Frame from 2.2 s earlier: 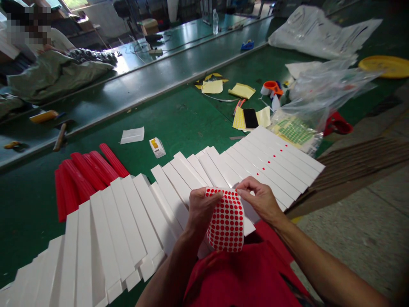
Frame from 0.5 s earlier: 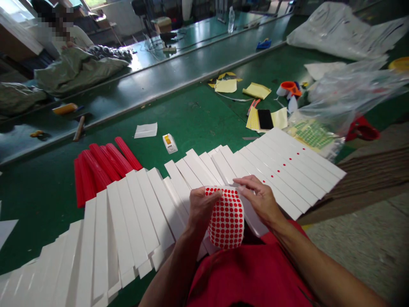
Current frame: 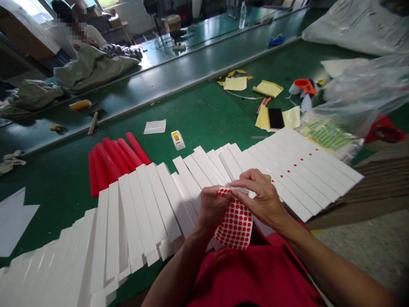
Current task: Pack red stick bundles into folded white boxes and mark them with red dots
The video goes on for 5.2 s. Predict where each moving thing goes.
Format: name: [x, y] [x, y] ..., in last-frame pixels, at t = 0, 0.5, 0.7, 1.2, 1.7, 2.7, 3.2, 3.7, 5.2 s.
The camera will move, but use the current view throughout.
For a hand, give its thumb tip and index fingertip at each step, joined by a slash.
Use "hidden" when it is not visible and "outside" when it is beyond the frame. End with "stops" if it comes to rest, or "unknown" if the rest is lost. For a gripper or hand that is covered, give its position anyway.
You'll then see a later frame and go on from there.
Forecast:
sheet of red dot stickers: [234, 221] [229, 219] [227, 218] [223, 215] [224, 215] [234, 213] [233, 217] [236, 228] [229, 225]
long white folded box: [245, 169] [245, 169] [245, 169] [241, 185] [243, 183] [325, 163] stops
left hand: [234, 193]/[230, 205] [230, 194]/[227, 202] [228, 193]/[225, 200] [224, 191]/[222, 197] [225, 189]/[221, 198] [230, 186]/[224, 196] [230, 189]/[225, 197] [233, 199]/[229, 205] [230, 198]/[228, 204]
right hand: [234, 187]/[230, 186] [256, 174]/[254, 176] [257, 178]/[255, 180] [247, 182]/[245, 187] [241, 193]/[250, 175] [317, 163]/[334, 148] [264, 182]/[254, 173] [229, 192]/[226, 192] [255, 167]/[254, 172]

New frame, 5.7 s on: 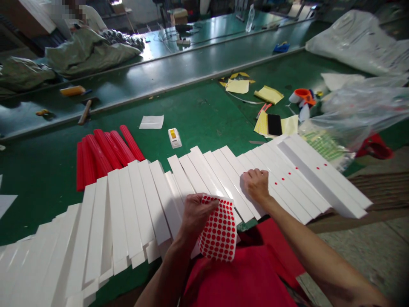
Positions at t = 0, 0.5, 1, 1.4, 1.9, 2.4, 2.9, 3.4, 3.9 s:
sheet of red dot stickers: [219, 229] [221, 229] [219, 231] [218, 230] [216, 229] [215, 230] [215, 227] [224, 223] [230, 235]
left hand: [221, 202]/[220, 207] [223, 200]/[218, 211] [220, 205]/[215, 213] [219, 204]/[218, 211] [218, 201]/[218, 208] [217, 200]/[217, 206] [215, 199]/[211, 207] [216, 198]/[205, 181] [216, 205]/[210, 190]
right hand: [247, 177]/[245, 180] [218, 193]/[212, 190] [216, 192]/[216, 197] [241, 175]/[240, 180] [238, 182]/[235, 180] [239, 185]/[234, 180] [236, 184]/[232, 179] [228, 198]/[228, 175] [232, 203]/[228, 191]

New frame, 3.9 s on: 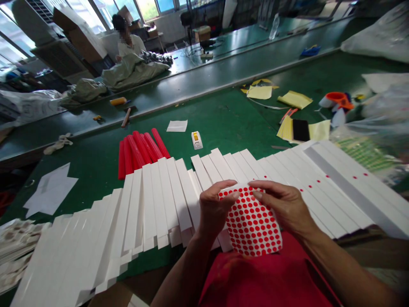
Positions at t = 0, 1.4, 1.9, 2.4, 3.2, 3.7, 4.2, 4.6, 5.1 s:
sheet of red dot stickers: [251, 221] [259, 226] [262, 223] [263, 220] [276, 219] [273, 201] [271, 200] [312, 228] [314, 231]
left hand: [240, 193]/[233, 182] [252, 206]/[240, 205] [246, 199]/[232, 208] [247, 197]/[232, 210] [265, 196]/[269, 204] [279, 199]/[270, 210] [272, 200]/[267, 207] [250, 183]/[251, 187] [248, 182]/[243, 178]
right hand: [253, 194]/[250, 185] [264, 200]/[266, 202] [269, 201]/[265, 199] [269, 202]/[274, 208] [277, 205]/[272, 209] [279, 202]/[272, 200] [279, 199]/[273, 200] [312, 202]/[317, 214] [316, 207]/[317, 217]

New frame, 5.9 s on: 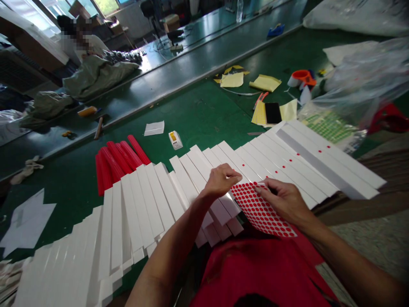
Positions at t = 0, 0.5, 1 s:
sheet of red dot stickers: [261, 209] [252, 215] [246, 217]
right hand: [256, 188]/[263, 198] [241, 193]/[246, 200] [237, 194]/[245, 202]

